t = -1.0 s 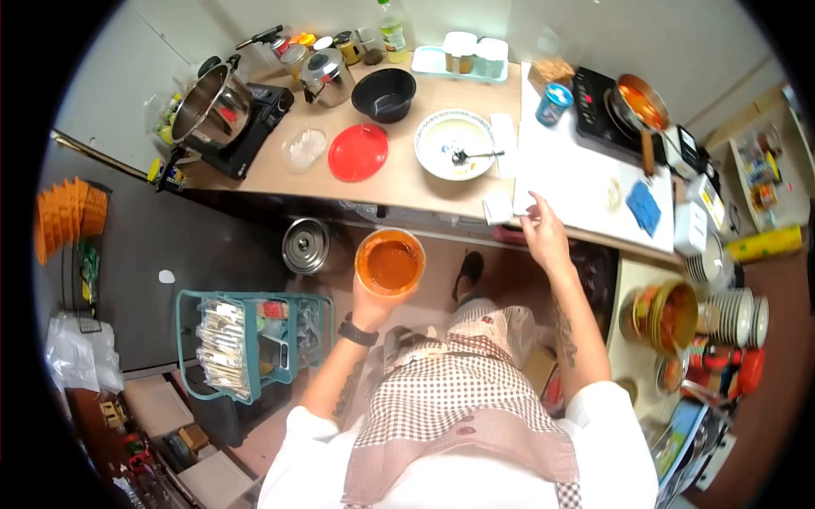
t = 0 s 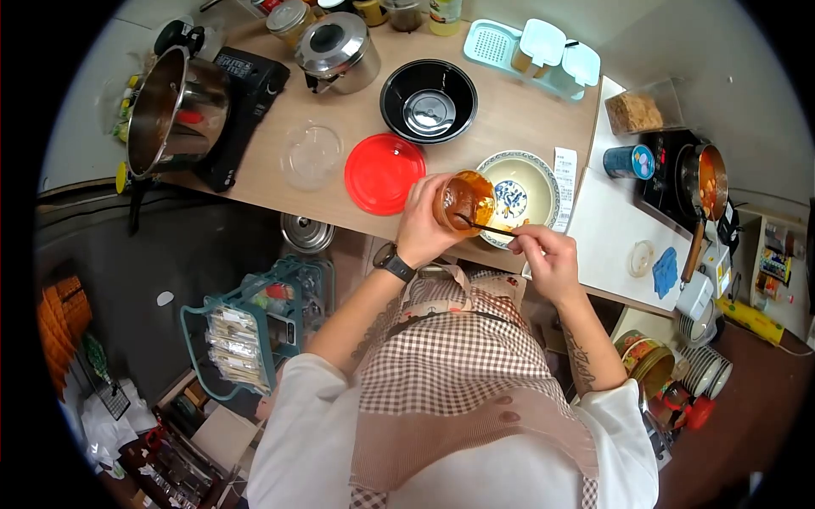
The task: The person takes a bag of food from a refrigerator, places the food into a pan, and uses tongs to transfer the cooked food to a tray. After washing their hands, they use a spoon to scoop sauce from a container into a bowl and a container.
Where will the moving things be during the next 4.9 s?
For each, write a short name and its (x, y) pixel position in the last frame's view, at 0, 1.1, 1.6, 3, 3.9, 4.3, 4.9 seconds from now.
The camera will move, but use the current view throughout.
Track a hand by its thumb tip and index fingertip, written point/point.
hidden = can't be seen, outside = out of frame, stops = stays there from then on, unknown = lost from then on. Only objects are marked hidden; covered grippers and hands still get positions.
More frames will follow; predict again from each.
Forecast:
tub of orange-brown sauce: (463, 202) (464, 220) (448, 202) (435, 176) (562, 171) (560, 149) (530, 75)
thin black spoon: (485, 228) (555, 202) (466, 223) hidden (557, 177) (560, 154) hidden
small clear plastic tub lid: (641, 258) (641, 258) (641, 258) (641, 258) (641, 242) (605, 174) (534, 66)
left hand: (473, 227)/(451, 176) (473, 241)/(450, 195) (458, 222)/(432, 175) (440, 194)/(414, 144) (568, 206)/(557, 148) (562, 179)/(552, 122) (551, 101)/(518, 59)
right hand: (522, 238)/(515, 231) (581, 219)/(573, 214) (503, 225)/(494, 221) (475, 190)/(463, 174) (629, 257)/(646, 225) (635, 176)/(606, 144) (540, 52)/(546, 44)

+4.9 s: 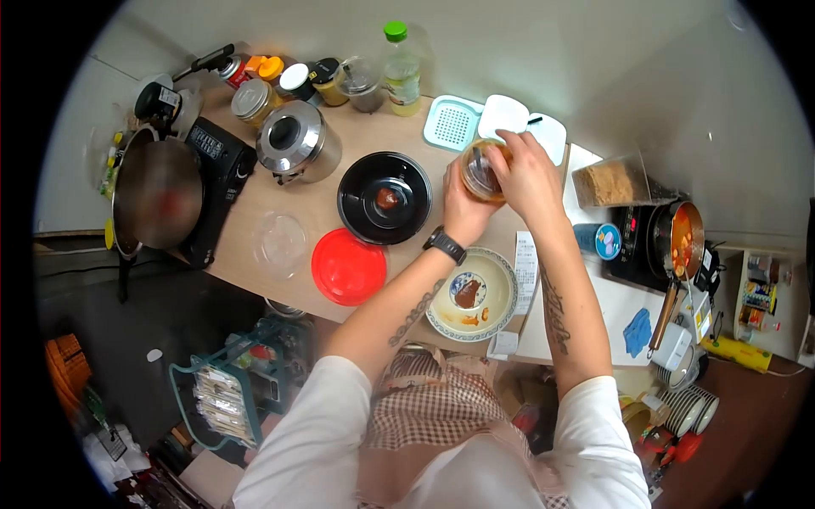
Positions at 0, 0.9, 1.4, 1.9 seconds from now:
tub of orange-brown sauce: (484, 172) (466, 110) (466, 110) hidden
small clear plastic tub lid: (485, 167) (505, 116) hidden hidden
left hand: (507, 196)/(472, 153) (494, 251)/(476, 204) (487, 409)/(494, 392) (461, 464)/(459, 456)
right hand: (491, 150)/(500, 136) (551, 326)/(561, 310) (633, 330)/(638, 326) (630, 334)/(634, 329)

